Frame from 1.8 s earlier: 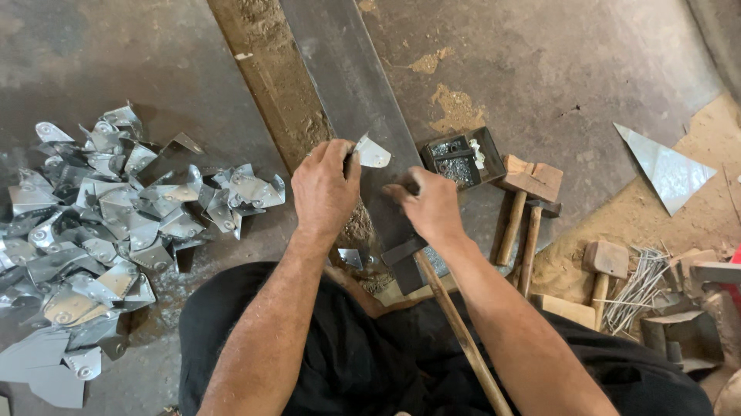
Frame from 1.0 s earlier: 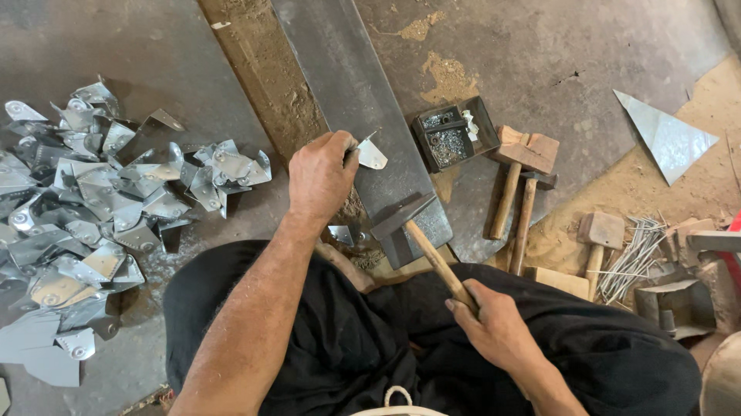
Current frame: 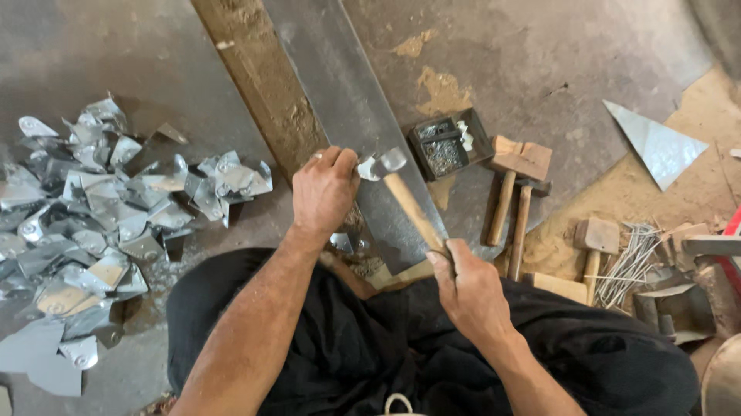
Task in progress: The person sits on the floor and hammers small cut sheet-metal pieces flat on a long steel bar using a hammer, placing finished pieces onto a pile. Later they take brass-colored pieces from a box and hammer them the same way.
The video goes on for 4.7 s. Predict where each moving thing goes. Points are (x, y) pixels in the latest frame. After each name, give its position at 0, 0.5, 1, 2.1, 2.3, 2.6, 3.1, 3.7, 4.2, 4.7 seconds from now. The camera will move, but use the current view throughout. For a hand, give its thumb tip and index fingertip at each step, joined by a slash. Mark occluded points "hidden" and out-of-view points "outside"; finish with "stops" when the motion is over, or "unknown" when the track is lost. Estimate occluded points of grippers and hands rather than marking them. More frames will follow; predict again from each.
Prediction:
steel hammer with long wooden handle: (426, 229) (441, 239) (434, 257) (441, 311) (441, 311) (441, 311) (441, 311) (441, 311) (442, 275) (427, 230)
bent silver sheet-metal piece: (367, 169) (371, 171) (363, 165) (248, 176) stops
bent silver sheet-metal piece: (340, 243) (340, 243) (340, 243) (340, 243) (343, 229) (348, 206) (359, 155) (363, 165) (369, 175) (369, 174)
left hand: (355, 170)/(351, 165) (356, 172)/(350, 168) (350, 162)/(344, 147) (313, 218)/(308, 212) (341, 241)/(339, 229) (310, 187)/(303, 191) (349, 148)/(346, 143) (356, 161)/(348, 156) (360, 172)/(353, 166) (356, 176)/(352, 167)
right hand: (431, 255)/(439, 249) (445, 259)/(436, 271) (434, 274)/(432, 290) (458, 257)/(452, 244) (463, 266)/(459, 268) (466, 264)/(460, 268) (388, 188)/(387, 182) (430, 231)/(438, 232) (442, 293)/(436, 294) (430, 257)/(436, 248)

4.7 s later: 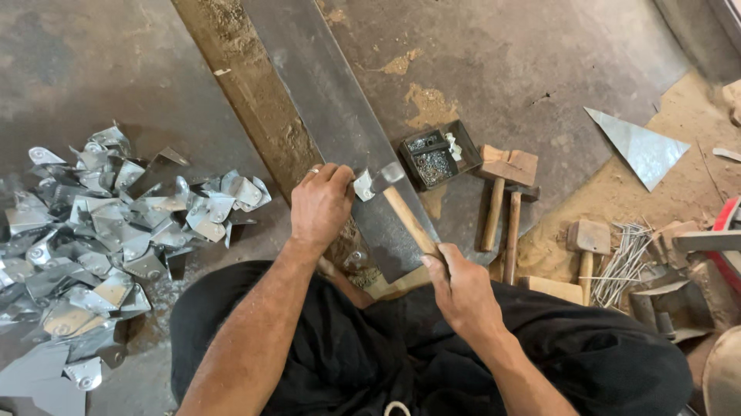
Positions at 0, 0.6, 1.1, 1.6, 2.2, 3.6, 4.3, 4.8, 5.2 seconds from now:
steel hammer with long wooden handle: (423, 237) (444, 243) (440, 271) (465, 324) (465, 324) (437, 244) (425, 249) (420, 253) (440, 311)
bent silver sheet-metal piece: (364, 185) (363, 186) (349, 178) (368, 197) (349, 153) (368, 192) (366, 190) (363, 189) (248, 195)
bent silver sheet-metal piece: (357, 257) (357, 257) (357, 257) (357, 257) (357, 257) (357, 257) (357, 257) (357, 257) (353, 237)
left hand: (351, 187)/(347, 179) (351, 188)/(346, 181) (339, 171)/(340, 159) (361, 193)/(359, 163) (338, 155)/(329, 150) (353, 191)/(349, 187) (351, 187)/(349, 187) (346, 188)/(344, 183) (343, 256)/(345, 242)
right hand: (425, 261)/(432, 253) (435, 271)/(441, 267) (436, 290)/(430, 297) (446, 260)/(438, 252) (360, 195)/(374, 195) (430, 259)/(437, 242) (424, 272)/(421, 267) (417, 265)/(430, 265) (480, 282)/(470, 297)

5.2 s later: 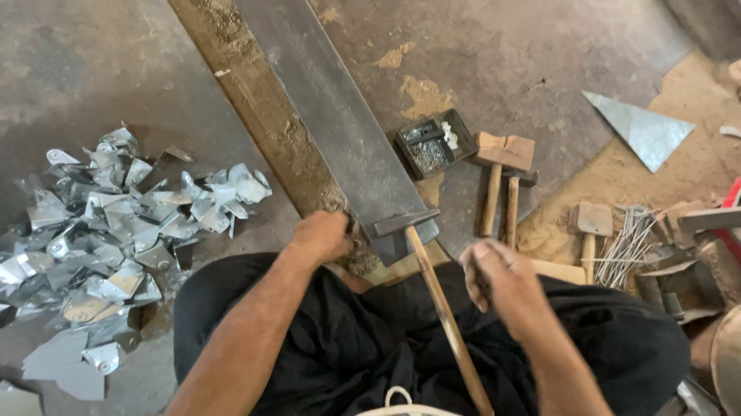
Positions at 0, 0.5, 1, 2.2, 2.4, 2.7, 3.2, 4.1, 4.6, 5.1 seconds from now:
steel hammer with long wooden handle: (437, 295) (437, 295) (437, 295) (428, 255) (418, 214) (404, 209) (414, 219) (450, 291) stops
bent silver sheet-metal piece: (347, 220) (340, 186) (331, 146) (353, 166) (353, 167) (351, 164) (350, 166) (361, 188) (330, 140) (355, 169)
left hand: (341, 240)/(342, 228) (320, 215)/(314, 211) (319, 141)/(314, 131) (344, 164)/(334, 161) (342, 167)/(334, 164) (340, 163)/(334, 160) (341, 171)/(334, 162) (357, 175)/(369, 148) (325, 139)/(320, 132) (351, 164)/(340, 160)
right hand: (469, 255)/(461, 270) (425, 320)/(415, 313) (389, 203)/(382, 201) (427, 268)/(429, 269) (421, 241)/(427, 233) (411, 231)/(418, 221) (414, 234)/(409, 243) (461, 253)/(452, 244) (368, 184)/(376, 183) (421, 233)/(436, 221)

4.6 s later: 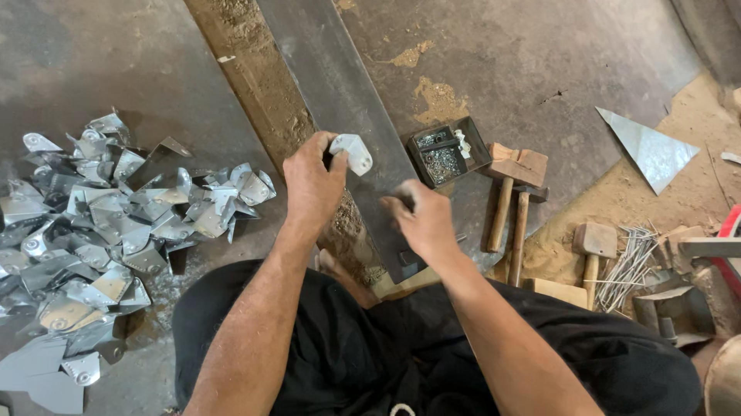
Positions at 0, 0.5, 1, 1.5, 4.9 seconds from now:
steel hammer with long wooden handle: (415, 259) (415, 259) (451, 269) (439, 258) hidden
bent silver sheet-metal piece: (352, 153) (375, 184) (380, 193) (379, 188) hidden
left hand: (346, 150)/(340, 142) (370, 178)/(358, 173) (371, 188)/(364, 185) (368, 188)/(363, 184) outside
right hand: (387, 201)/(394, 199) (442, 259)/(457, 247) (452, 294)/(458, 286) (440, 278)/(431, 282) unknown

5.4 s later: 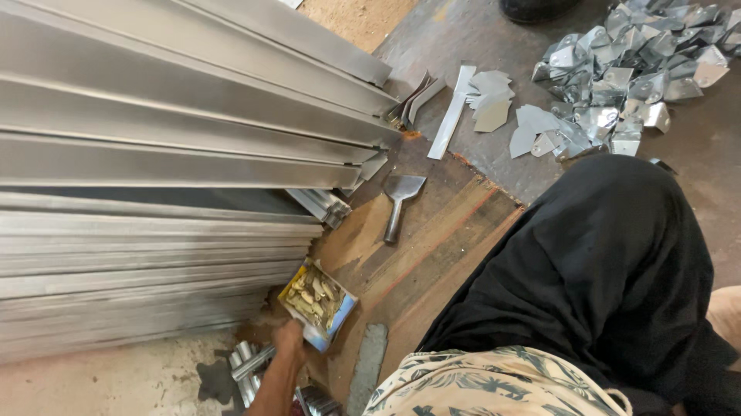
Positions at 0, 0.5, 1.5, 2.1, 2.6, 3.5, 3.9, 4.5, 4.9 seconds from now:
yellow and blue box of brass pieces: (317, 303) (317, 297) (487, 154) (717, 223) (702, 165) (716, 154) stops
left hand: (298, 314)/(301, 310) (313, 290)/(318, 289) (481, 135)/(490, 130) (733, 203)/(730, 183) (700, 136)/(714, 110) outside outside outside outside

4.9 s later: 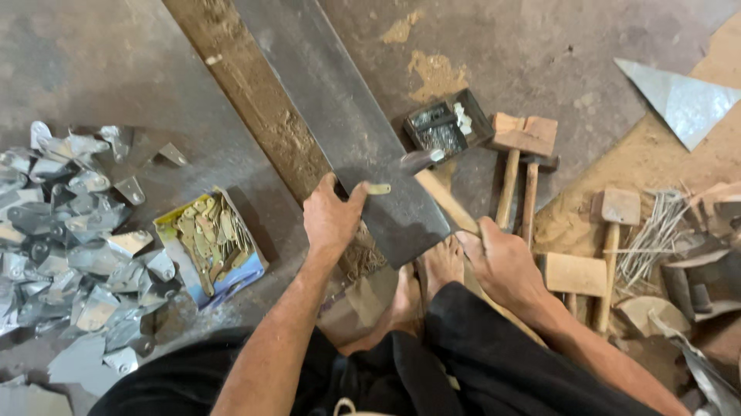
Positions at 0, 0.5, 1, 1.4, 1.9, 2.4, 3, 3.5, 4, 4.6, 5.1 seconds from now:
steel hammer with long wooden handle: (461, 217) (485, 224) (466, 248) (492, 230) (505, 241) (451, 232) (467, 231) (465, 238) (477, 248) (517, 228) (470, 244)
small flat brass strip: (376, 188) (378, 188) (375, 192) (373, 196) (373, 196) (367, 200) (285, 298) (285, 298) hidden hidden hidden
left hand: (366, 183)/(339, 183) (366, 185)/(338, 183) (379, 188)/(380, 180) (359, 187)/(343, 193) (362, 188)/(344, 198) (350, 197)/(334, 195) (230, 229)/(219, 232) (278, 221)/(273, 217) (363, 231)/(376, 199) (362, 230)/(376, 199) (386, 203)/(391, 188)
right hand: (464, 243)/(478, 242) (474, 237)/(481, 228) (471, 271)/(480, 259) (497, 256)/(502, 251) (482, 253)/(489, 249) (464, 261)/(474, 245) (477, 260)/(481, 248) (472, 260)/(473, 248) (479, 261)/(492, 255) (504, 248)/(507, 251) (477, 268)/(489, 255)

